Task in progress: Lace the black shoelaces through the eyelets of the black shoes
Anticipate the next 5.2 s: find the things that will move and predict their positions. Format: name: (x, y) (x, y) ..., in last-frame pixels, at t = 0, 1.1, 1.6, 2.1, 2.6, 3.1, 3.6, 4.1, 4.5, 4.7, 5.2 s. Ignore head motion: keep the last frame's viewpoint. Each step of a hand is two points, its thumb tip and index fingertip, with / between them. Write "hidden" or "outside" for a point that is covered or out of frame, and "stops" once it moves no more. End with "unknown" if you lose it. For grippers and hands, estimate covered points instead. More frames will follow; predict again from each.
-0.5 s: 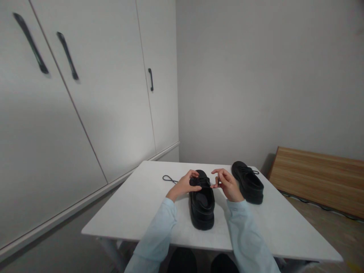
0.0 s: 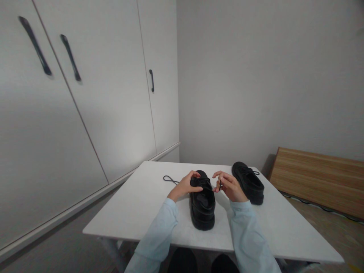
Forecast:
black shoelace: (203, 182) (199, 181) (200, 181) (201, 182) (200, 182) (205, 177) (210, 177) (210, 179) stops
left hand: (202, 190)/(200, 178) (173, 182)/(174, 182) (174, 177)/(175, 179) (186, 169)/(188, 169) (197, 173)/(195, 172) (204, 185)/(200, 169) (205, 192)/(206, 177) stops
right hand: (220, 178)/(220, 183) (211, 180)/(211, 180) (210, 181)/(210, 180) (211, 177)/(210, 177) (196, 174)/(194, 172) (208, 161)/(206, 161) (240, 157)/(240, 155) (234, 168)/(232, 168) (214, 178)/(213, 180) stops

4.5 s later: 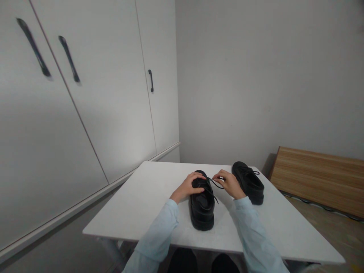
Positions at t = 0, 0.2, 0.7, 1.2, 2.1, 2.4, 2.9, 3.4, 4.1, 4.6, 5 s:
black shoelace: (209, 181) (209, 181) (209, 182) (209, 182) (209, 183) (209, 183) (209, 184) (209, 183) (204, 178) (201, 180) (199, 180)
left hand: (204, 191)/(205, 179) (204, 191)/(205, 179) (204, 191)/(205, 179) (204, 191)/(205, 179) (203, 180)/(203, 180) (204, 182)/(204, 181) (206, 182)/(205, 182) (204, 178)/(202, 178) (198, 162)/(198, 167) (200, 169)/(201, 169) (189, 160)/(191, 164)
right hand: (214, 178)/(213, 180) (213, 179)/(212, 181) (212, 180)/(211, 182) (210, 181)/(210, 182) (211, 181)/(210, 181) (210, 180)/(209, 181) (210, 181)/(209, 180) (211, 178)/(208, 178) (206, 190)/(205, 173) (209, 188)/(207, 171) (207, 188)/(205, 174)

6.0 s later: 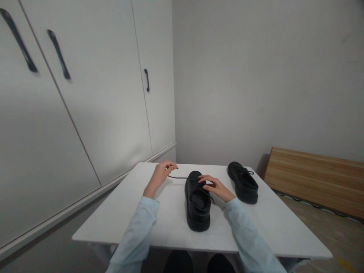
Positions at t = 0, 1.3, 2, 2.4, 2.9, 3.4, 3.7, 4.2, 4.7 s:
black shoelace: (193, 180) (196, 184) (195, 185) (195, 185) (195, 183) (200, 181) (204, 178) stops
left hand: (177, 166)/(177, 169) (193, 184)/(191, 185) (193, 185)/(191, 185) (193, 183)/(192, 185) (188, 176)/(188, 172) (197, 192)/(198, 176) stops
right hand: (203, 187)/(200, 183) (199, 178)/(197, 183) (194, 183)/(194, 185) (196, 184)/(195, 187) (197, 179)/(197, 182) (210, 167)/(206, 168) (225, 161)/(223, 165) (227, 161)/(226, 167) (212, 176)/(210, 176)

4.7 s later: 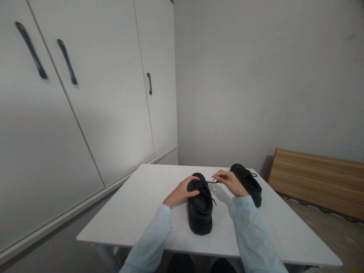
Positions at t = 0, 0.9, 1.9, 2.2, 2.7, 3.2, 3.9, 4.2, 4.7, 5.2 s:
black shoelace: (206, 183) (206, 184) (206, 186) (206, 186) (203, 185) (199, 185) stops
left hand: (199, 193)/(200, 180) (200, 187)/(202, 186) (203, 189)/(204, 187) (203, 190)/(203, 189) (198, 181)/(199, 183) (186, 173)/(188, 176) (182, 171)/(182, 175) (192, 176)/(192, 180) (191, 177)/(190, 179) (196, 181)/(194, 182)
right hand: (215, 178)/(212, 178) (209, 182)/(208, 181) (207, 188)/(208, 187) (207, 192)/(207, 188) (204, 193)/(202, 176) (203, 193)/(199, 179) (206, 193)/(201, 180) (205, 193)/(200, 181) (206, 179)/(206, 182) (203, 181)/(205, 183)

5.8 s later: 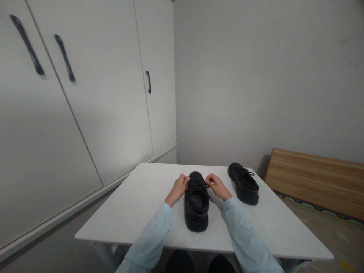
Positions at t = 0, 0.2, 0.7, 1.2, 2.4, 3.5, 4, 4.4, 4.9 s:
left hand: (191, 177)/(187, 182) (190, 177)/(187, 182) (192, 177)/(190, 177) (196, 180)/(195, 182) (197, 181)/(196, 180) (188, 179)/(189, 182) unknown
right hand: (203, 180)/(207, 182) (204, 180)/(207, 183) (203, 178)/(206, 180) (201, 180)/(204, 183) (201, 180)/(201, 179) (206, 184)/(209, 186) (208, 187)/(211, 188) (208, 186)/(210, 188) (204, 179)/(204, 180)

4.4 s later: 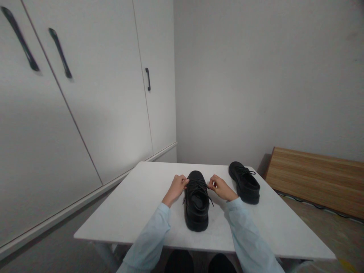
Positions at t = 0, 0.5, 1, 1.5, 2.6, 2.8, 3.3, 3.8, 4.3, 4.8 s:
right hand: (208, 185)/(211, 188) (205, 179)/(204, 179) (201, 181)/(203, 185) (207, 179)/(209, 182) (204, 179)/(211, 185) (204, 181)/(212, 186) (206, 185)/(214, 188) (207, 187)/(215, 189) (202, 183)/(204, 174) (196, 190)/(200, 191)

